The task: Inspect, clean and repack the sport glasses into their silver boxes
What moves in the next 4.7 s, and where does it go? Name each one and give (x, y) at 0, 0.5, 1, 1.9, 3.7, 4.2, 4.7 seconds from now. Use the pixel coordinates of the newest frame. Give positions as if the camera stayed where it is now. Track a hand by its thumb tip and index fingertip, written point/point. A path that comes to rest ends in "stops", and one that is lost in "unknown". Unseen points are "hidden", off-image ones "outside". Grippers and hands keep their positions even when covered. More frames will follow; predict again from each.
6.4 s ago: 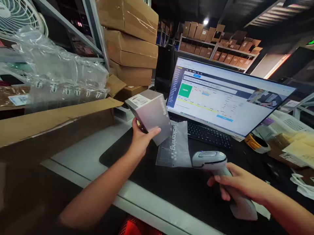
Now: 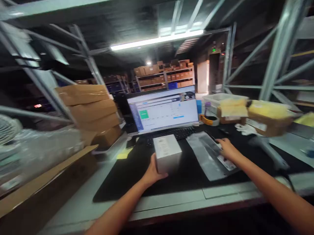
silver glasses box: (167, 155) (168, 150) (164, 147) stops
frosted plastic bag: (212, 155) (185, 147) stops
yellow sticker sheet: (123, 153) (123, 153) (123, 153) (123, 155) (119, 140) stops
left hand: (168, 175)/(160, 157) (169, 176)/(164, 153) (121, 152)/(118, 151) (122, 153)/(122, 152) unknown
right hand: (217, 149)/(213, 141) (188, 144)/(187, 139) (153, 124)/(155, 123) (123, 155)/(124, 153) (166, 136)/(168, 136) (166, 138)/(168, 137) (164, 135)/(168, 131)

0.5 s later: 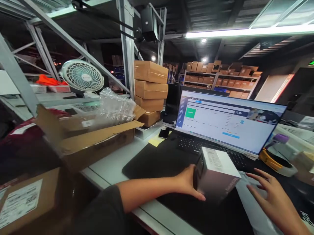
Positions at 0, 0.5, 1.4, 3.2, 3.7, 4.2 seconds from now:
silver glasses box: (217, 176) (214, 170) stops
yellow sticker sheet: (156, 140) (156, 140) (156, 142) (167, 131) stops
left hand: (202, 205)/(200, 169) (155, 138)/(153, 135) (155, 138)/(155, 137) unknown
right hand: (247, 184)/(243, 175) (216, 135)/(214, 133) (156, 141)/(156, 139) (224, 158)/(226, 160) (221, 159)/(225, 161) (220, 155)/(230, 153)

